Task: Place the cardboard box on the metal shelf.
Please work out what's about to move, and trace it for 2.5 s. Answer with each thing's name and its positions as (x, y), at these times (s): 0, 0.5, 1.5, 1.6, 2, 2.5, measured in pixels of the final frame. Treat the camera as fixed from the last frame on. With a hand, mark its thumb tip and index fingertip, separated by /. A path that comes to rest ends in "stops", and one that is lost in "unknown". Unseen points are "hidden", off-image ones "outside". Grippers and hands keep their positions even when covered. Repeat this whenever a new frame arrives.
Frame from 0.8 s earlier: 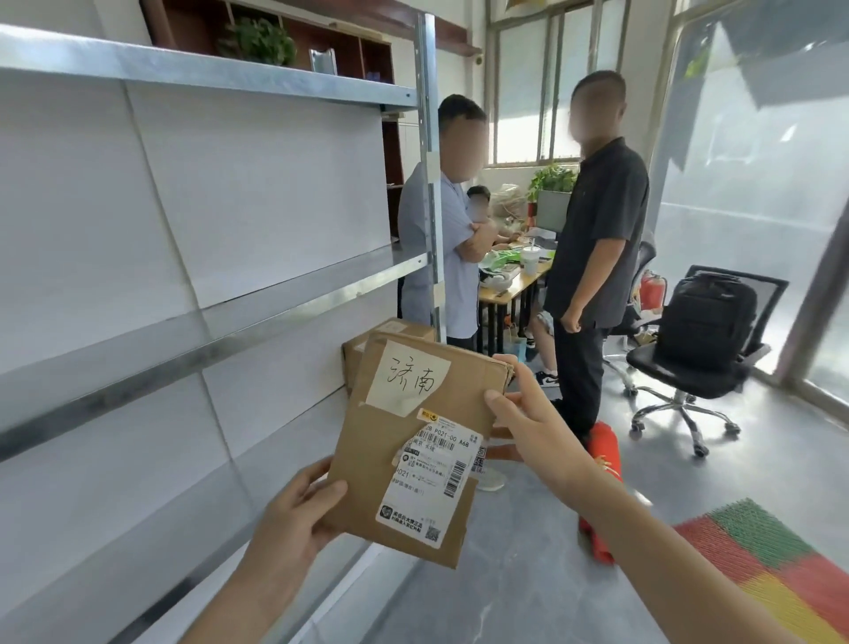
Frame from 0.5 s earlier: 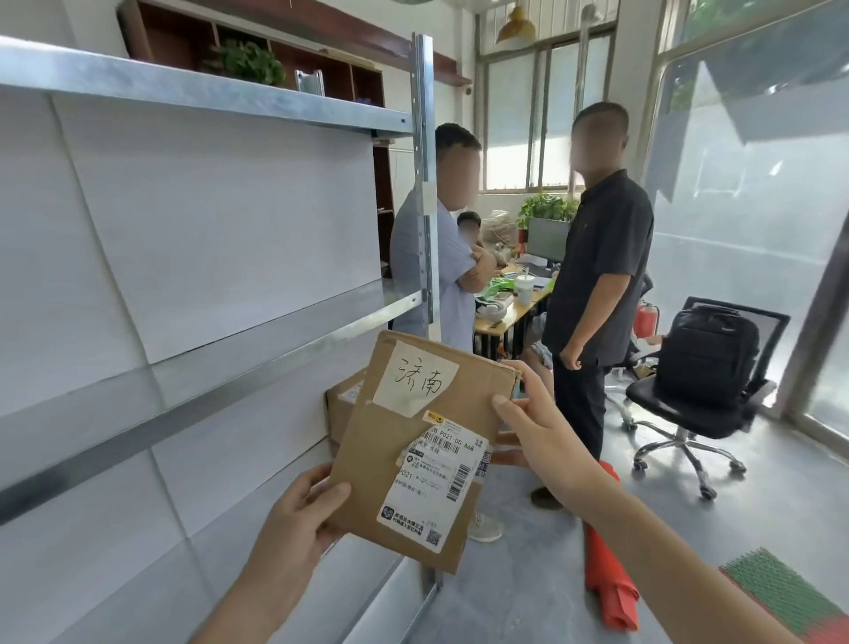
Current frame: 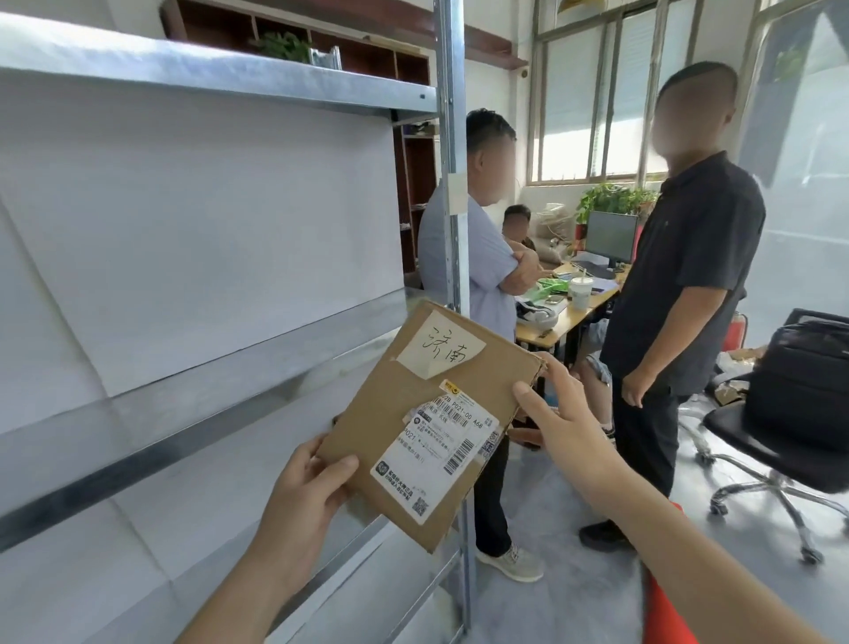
cardboard box with shipping label and handwritten note: (430, 422) (482, 347) (381, 280) (379, 287) (391, 282) (402, 276)
left hand: (350, 464)/(349, 437) (409, 393)/(403, 373) (316, 265)/(327, 257) (318, 266)/(327, 264) (332, 263)/(345, 270) (345, 268)/(350, 274)
right hand: (513, 378)/(519, 350) (545, 317)/(544, 302) (426, 267)/(436, 260) (421, 272)/(428, 265) (426, 271)/(425, 259) (437, 273)/(432, 259)

